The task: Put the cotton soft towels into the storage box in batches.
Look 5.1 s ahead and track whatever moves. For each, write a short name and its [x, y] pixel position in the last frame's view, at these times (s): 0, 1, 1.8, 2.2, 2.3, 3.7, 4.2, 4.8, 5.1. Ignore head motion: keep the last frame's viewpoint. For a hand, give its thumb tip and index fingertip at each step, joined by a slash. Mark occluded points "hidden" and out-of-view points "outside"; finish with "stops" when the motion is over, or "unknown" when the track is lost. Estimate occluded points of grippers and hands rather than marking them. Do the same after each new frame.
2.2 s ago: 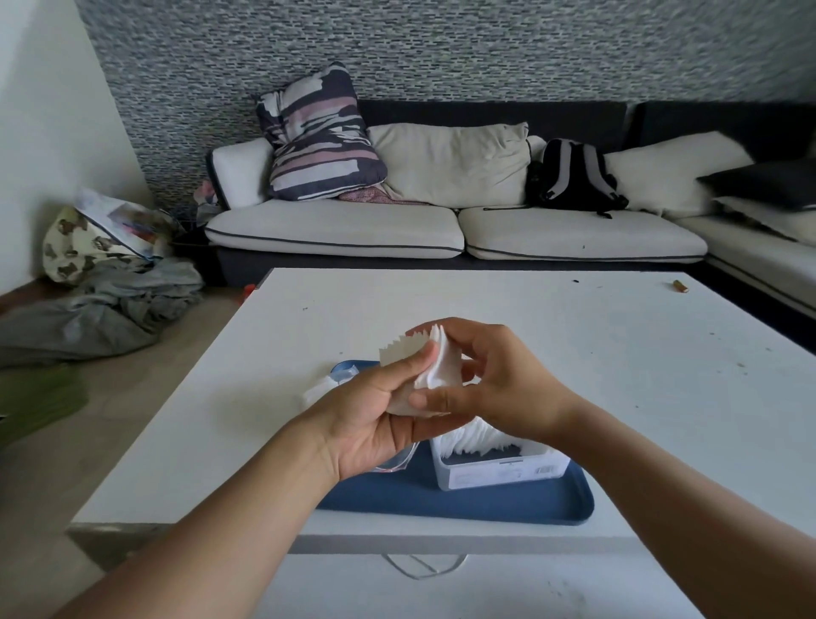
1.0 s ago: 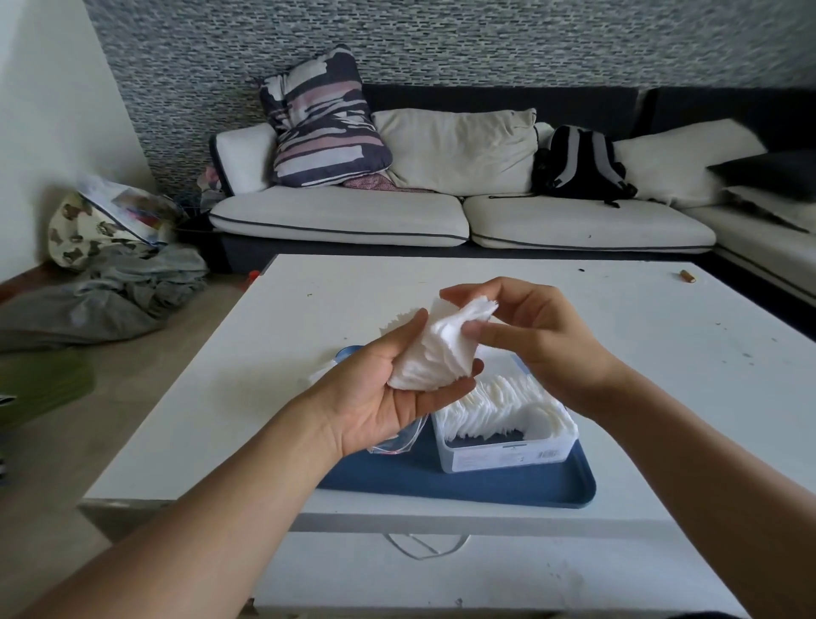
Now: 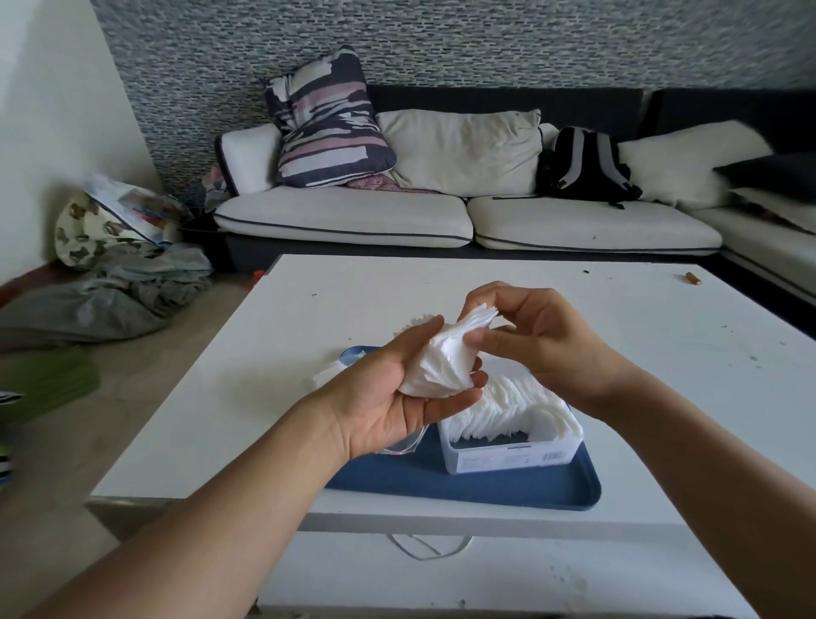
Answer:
stack of white cotton towels: [444, 356] [445, 366] [446, 367] [455, 355] [455, 365] [452, 359] [460, 345] [470, 347] [529, 363]
left hand: [447, 321]/[488, 344] [447, 323]/[489, 354] [466, 329]/[496, 363] [452, 337]/[489, 355] [459, 325]/[500, 354] [503, 368]/[498, 341] [449, 341]/[450, 305] [430, 299]/[456, 306] [489, 322]/[491, 345]
right hand: [469, 334]/[462, 330] [463, 346]/[453, 334] [472, 339]/[462, 327] [496, 325]/[481, 316] [483, 345]/[467, 331] [429, 407]/[423, 295] [459, 336]/[452, 320] [440, 344]/[452, 338] [499, 345]/[512, 358]

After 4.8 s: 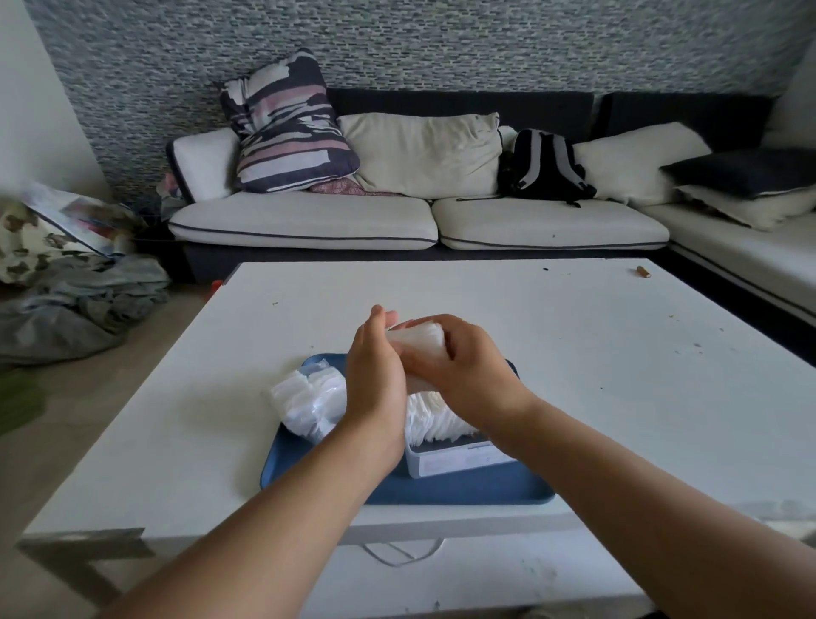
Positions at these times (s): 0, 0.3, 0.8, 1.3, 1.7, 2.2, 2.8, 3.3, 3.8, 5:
stack of white cotton towels: [420, 351] [481, 363] [480, 417] stops
clear plastic bag: [326, 406] [326, 406] [326, 406] [326, 406] [326, 406] [326, 406] [330, 417] stops
white lidded storage box: [462, 438] [462, 438] [467, 428] [460, 429] [464, 423] [463, 421] [457, 416] stops
left hand: [379, 305]/[407, 311] [440, 324]/[444, 347] [431, 434]/[421, 447] [442, 445]/[415, 460] [430, 441]/[422, 457] [420, 449]/[422, 459] [289, 383]/[279, 401] [296, 391]/[292, 407] [283, 395]/[283, 407] [294, 400]/[291, 399]
right hand: [390, 350]/[404, 342] [452, 347]/[467, 358] [459, 410]/[480, 412] [490, 421]/[493, 411] [476, 368]/[472, 383] [472, 417]/[469, 425] [368, 451]/[365, 454] [354, 439]/[359, 435] [373, 444]/[374, 446] [359, 407]/[359, 410]

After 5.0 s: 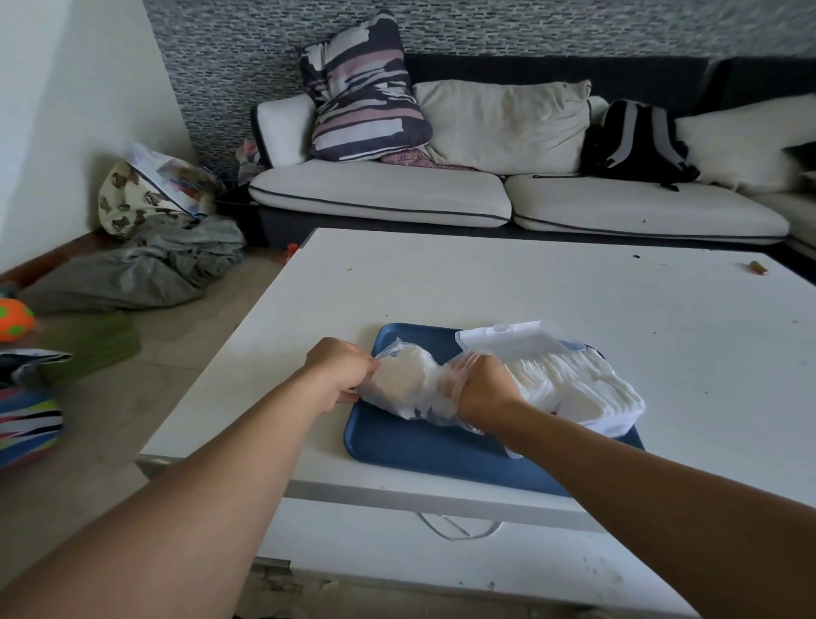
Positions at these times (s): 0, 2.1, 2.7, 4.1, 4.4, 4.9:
stack of white cotton towels: [440, 396] [416, 385] [523, 334] stops
clear plastic bag: [417, 385] [422, 381] [450, 393] stops
left hand: [376, 365]/[373, 364] [358, 349]/[364, 353] [452, 267]/[440, 306] [490, 322]/[514, 314] [491, 318]/[513, 316] [494, 317]/[516, 318]
right hand: [442, 380]/[443, 382] [423, 407]/[422, 378] [528, 333]/[513, 335] [532, 313]/[518, 301] [524, 328]/[516, 295] [520, 327]/[519, 291]

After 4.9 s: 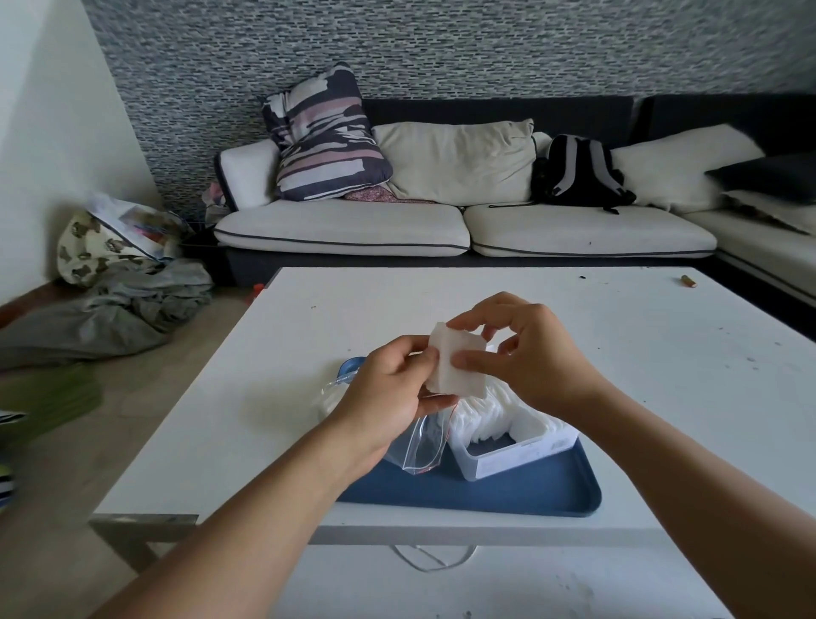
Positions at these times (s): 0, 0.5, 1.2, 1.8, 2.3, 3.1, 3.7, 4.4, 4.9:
stack of white cotton towels: [456, 360] [449, 361] [456, 366] [459, 364] [460, 347] [465, 373] [451, 361] [446, 360] [487, 359]
left hand: [429, 350]/[450, 349] [434, 348]/[444, 350] [431, 362]/[448, 354] [467, 402]/[463, 357] [448, 382]/[457, 353] [456, 396]/[469, 372] [452, 368]/[466, 360] [433, 320]/[430, 306] [474, 328]/[448, 300]
right hand: [451, 358]/[448, 325] [446, 351]/[448, 337] [455, 354]/[454, 342] [462, 333]/[455, 326] [475, 315]/[466, 308] [460, 338]/[452, 338] [458, 334]/[440, 313] [442, 314]/[410, 352] [480, 343]/[470, 360]

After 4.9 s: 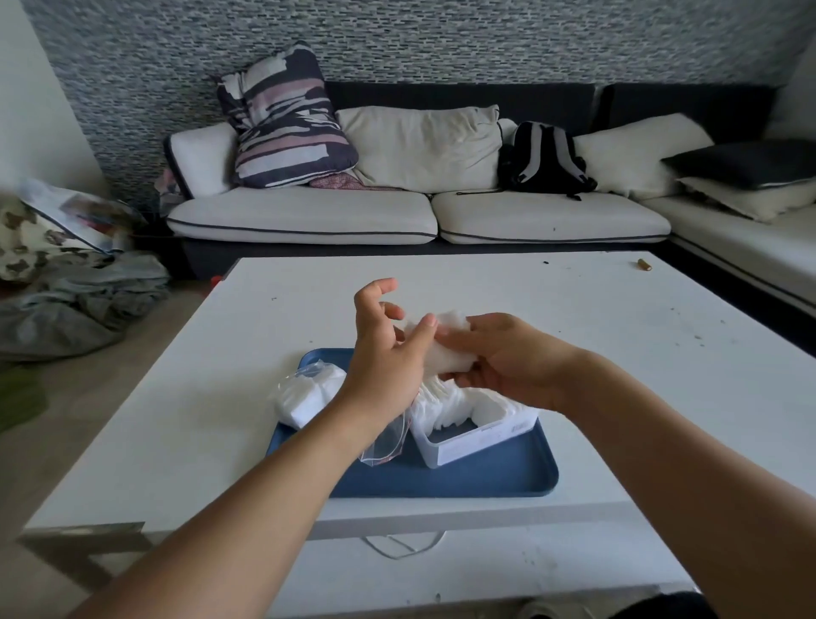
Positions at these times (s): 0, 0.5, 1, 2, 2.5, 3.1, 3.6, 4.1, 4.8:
stack of white cotton towels: [442, 345] [458, 414] [465, 418] hidden hidden hidden hidden hidden hidden
stack of white cotton towels: hidden hidden hidden hidden hidden [321, 429] [339, 425] [432, 344] [407, 368]
clear plastic bag: [335, 408] [335, 408] [335, 408] [335, 408] [329, 414] [332, 426] [321, 418] [329, 426] [329, 426]
left hand: [428, 314]/[401, 286] [441, 462]/[431, 453] [435, 444]/[421, 459] [340, 351]/[324, 330] [303, 391]/[311, 402] [300, 400]/[304, 407] [284, 384]/[296, 390] [328, 293]/[340, 338] [406, 348]/[422, 358]
right hand: [435, 329]/[427, 347] [460, 419]/[482, 414] [462, 410]/[482, 388] [410, 425]/[404, 446] [356, 429]/[331, 394] [328, 435]/[327, 415] [333, 436]/[347, 423] [436, 340]/[418, 334] [411, 336]/[406, 355]

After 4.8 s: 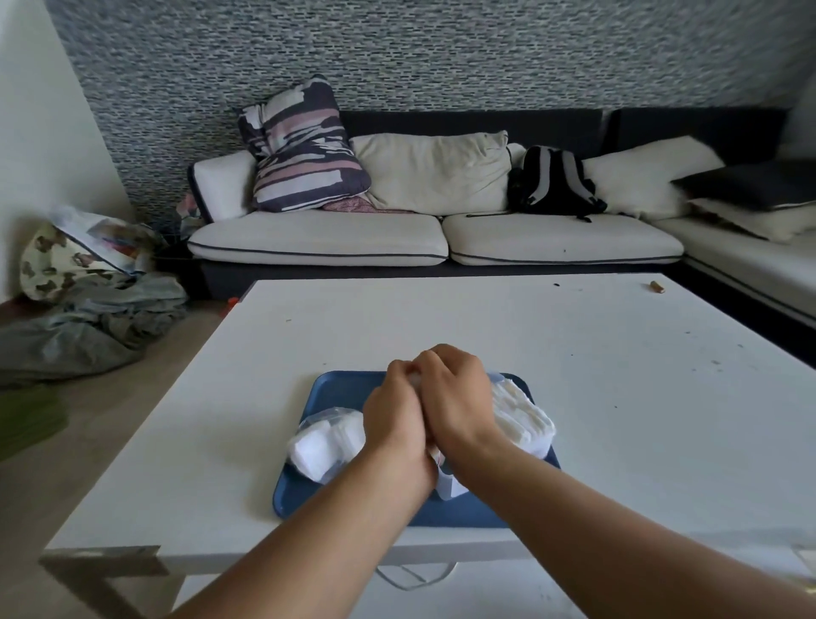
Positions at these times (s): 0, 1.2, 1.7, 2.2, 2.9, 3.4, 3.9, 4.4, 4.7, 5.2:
stack of white cotton towels: [420, 396] [471, 441] [470, 441] [469, 442] hidden hidden hidden hidden hidden hidden
stack of white cotton towels: hidden hidden hidden hidden hidden [347, 440] [345, 438] [346, 434] [347, 428] [430, 376]
clear plastic bag: [344, 445] [344, 445] [344, 445] [344, 445] [344, 445] [329, 458] [324, 450] [339, 442] [341, 438] [358, 439]
left hand: [419, 375]/[434, 386] [460, 493]/[439, 477] [425, 470]/[437, 468] [432, 463]/[431, 466] [448, 439]/[440, 424] [311, 441]/[309, 442] [328, 433]/[334, 432] [332, 420]/[341, 425] [316, 415]/[326, 412] [323, 405]/[299, 400]
right hand: [423, 364]/[419, 383] [455, 431]/[464, 432] [449, 452]/[466, 435] [459, 399]/[457, 413] [440, 416]/[438, 432] [377, 448]/[344, 436] [336, 452]/[337, 425] [343, 442]/[346, 428] [346, 449]/[354, 436] [437, 385]/[423, 371]

